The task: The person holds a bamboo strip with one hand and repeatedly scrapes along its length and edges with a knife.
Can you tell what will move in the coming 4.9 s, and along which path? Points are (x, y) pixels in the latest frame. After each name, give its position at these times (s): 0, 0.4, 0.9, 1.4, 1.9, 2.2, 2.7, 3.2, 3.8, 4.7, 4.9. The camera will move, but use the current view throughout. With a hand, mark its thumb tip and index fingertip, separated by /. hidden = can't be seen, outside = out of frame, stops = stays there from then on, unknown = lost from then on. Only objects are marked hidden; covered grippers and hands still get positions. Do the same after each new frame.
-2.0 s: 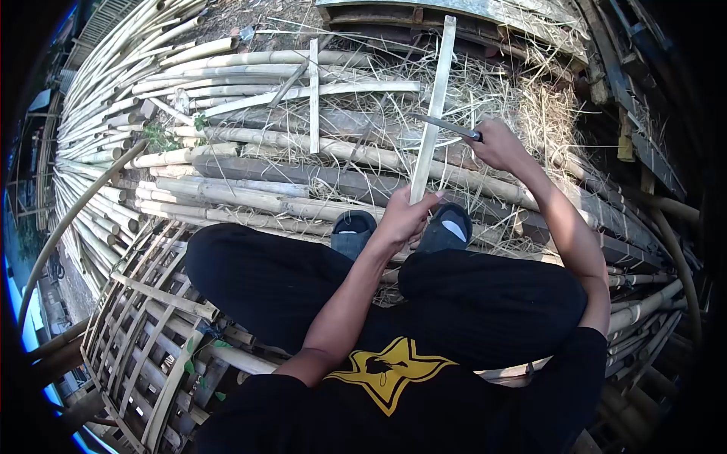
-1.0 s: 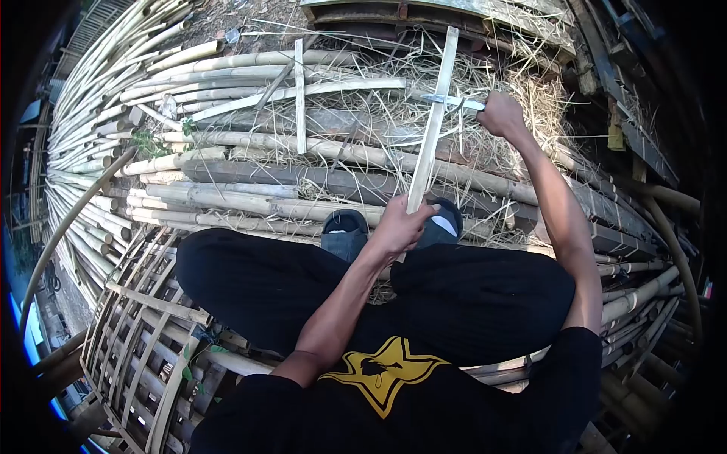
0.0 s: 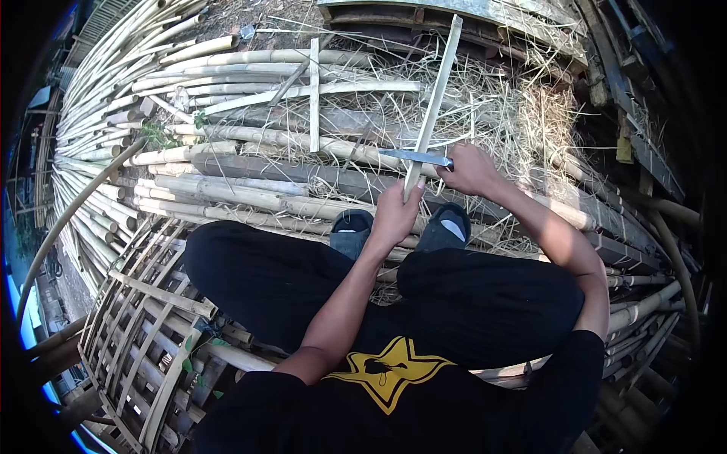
flat bamboo strip: (429, 123) (438, 136) (464, 150) (440, 129) (440, 127) (443, 131) (458, 140) (420, 123) (411, 119) (405, 127) (408, 128)
knife with dark handle: (429, 159) (440, 159) (569, 97) (462, 114) (431, 163) (441, 148) (487, 100) (575, 119) (429, 148) (425, 179) (429, 173)
left hand: (422, 184)/(415, 195) (428, 191)/(420, 198) (431, 220)/(424, 223) (428, 193)/(420, 205) (423, 190)/(416, 202) (424, 189)/(415, 200) (432, 198)/(422, 206) (421, 199)/(413, 211) (437, 191)/(421, 194) (432, 208)/(418, 201) (436, 202)/(423, 194)
right hand: (439, 171)/(454, 171) (452, 158)/(461, 158) (565, 106)/(569, 115) (466, 132)/(483, 144) (451, 169)/(460, 168) (462, 154)/(469, 153) (505, 110)/(511, 112) (567, 124)/(575, 141) (447, 156)/(461, 154) (442, 181)/(452, 175) (444, 168)/(457, 163)

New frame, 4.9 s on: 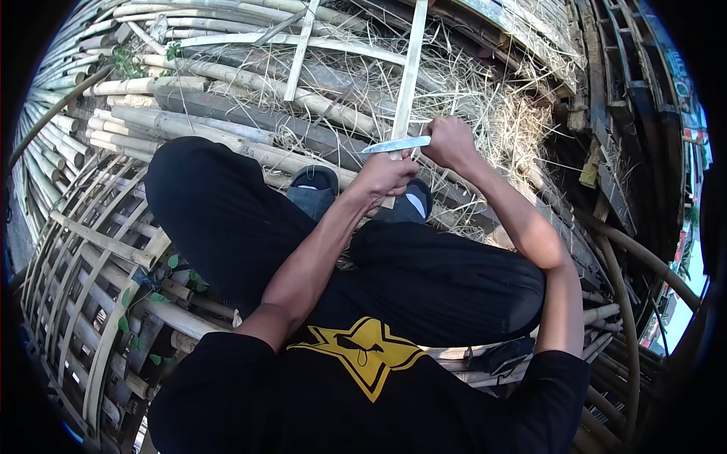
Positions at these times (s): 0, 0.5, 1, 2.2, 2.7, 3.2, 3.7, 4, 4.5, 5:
flat bamboo strip: (407, 93) (413, 94) (415, 102) (476, 133) (458, 118) (430, 116) (412, 112) (408, 114) (420, 136) (409, 132)
knife with dark handle: (408, 143) (454, 96) (424, 130) (574, 95) (516, 70) (464, 74) (420, 123) (409, 131) (451, 102) (420, 119)
left hand: (417, 171)/(405, 160) (426, 177)/(413, 163) (426, 186)/(413, 171) (430, 221)/(424, 210) (431, 200)/(420, 190) (423, 147)/(421, 163) (420, 149)/(409, 161) (411, 155)/(397, 164) (414, 166)/(400, 175) (410, 159)/(399, 168)
right hand: (425, 141)/(438, 140) (460, 114)/(470, 123) (443, 134)/(452, 133) (566, 100)/(571, 110) (494, 63)/(494, 82) (443, 77)/(456, 101) (433, 137)/(441, 142) (430, 139)/(434, 141) (469, 110)/(479, 111) (438, 136)/(450, 138)

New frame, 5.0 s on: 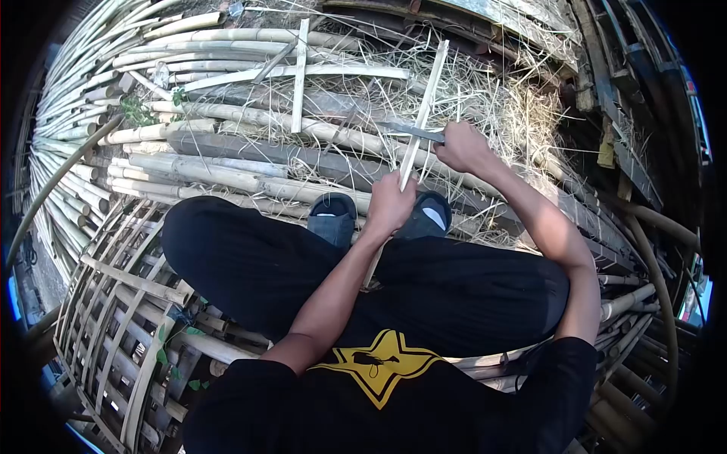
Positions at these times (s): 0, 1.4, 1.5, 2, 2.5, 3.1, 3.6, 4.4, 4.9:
flat bamboo strip: (412, 148) (432, 158) (434, 155) (436, 159) (413, 141) (414, 146) (423, 140) (410, 122) (406, 125)
knife with dark handle: (421, 133) (468, 106) (471, 105) (503, 91) (438, 98) (589, 58) (446, 71) (419, 143) (405, 163)
left hand: (417, 175)/(408, 185) (425, 183)/(414, 187) (428, 178)/(418, 182) (424, 191)/(413, 193) (408, 170)/(400, 181) (402, 181)/(394, 181) (429, 174)/(414, 174) (420, 171)/(409, 177) (412, 182)/(402, 183)
right hand: (442, 147)/(455, 147) (485, 107)/(495, 107) (490, 103)/(499, 103) (503, 103)/(509, 106) (448, 118)/(461, 117) (579, 59)/(578, 75) (431, 85)/(443, 107) (434, 153)/(446, 156) (429, 166)/(438, 161)

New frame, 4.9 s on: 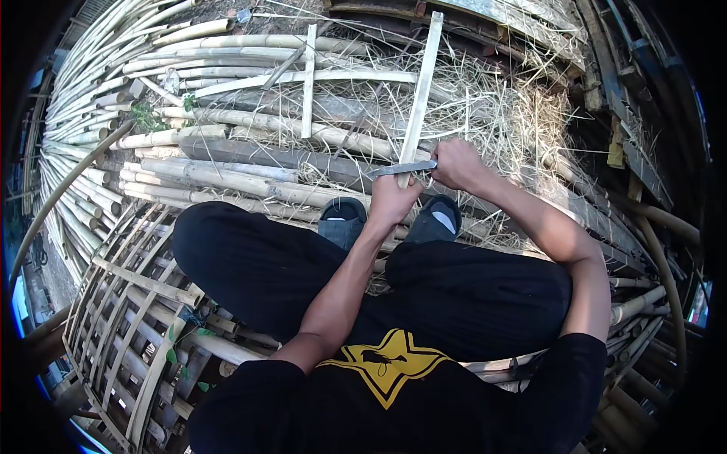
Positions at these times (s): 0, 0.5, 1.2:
knife with dark handle: (413, 167) (470, 101) (424, 145)
left hand: (420, 186)/(411, 187) (436, 180)/(423, 190) (428, 169)/(417, 175)
right hand: (437, 169)/(446, 164) (475, 116)/(486, 126) (447, 146)/(455, 144)

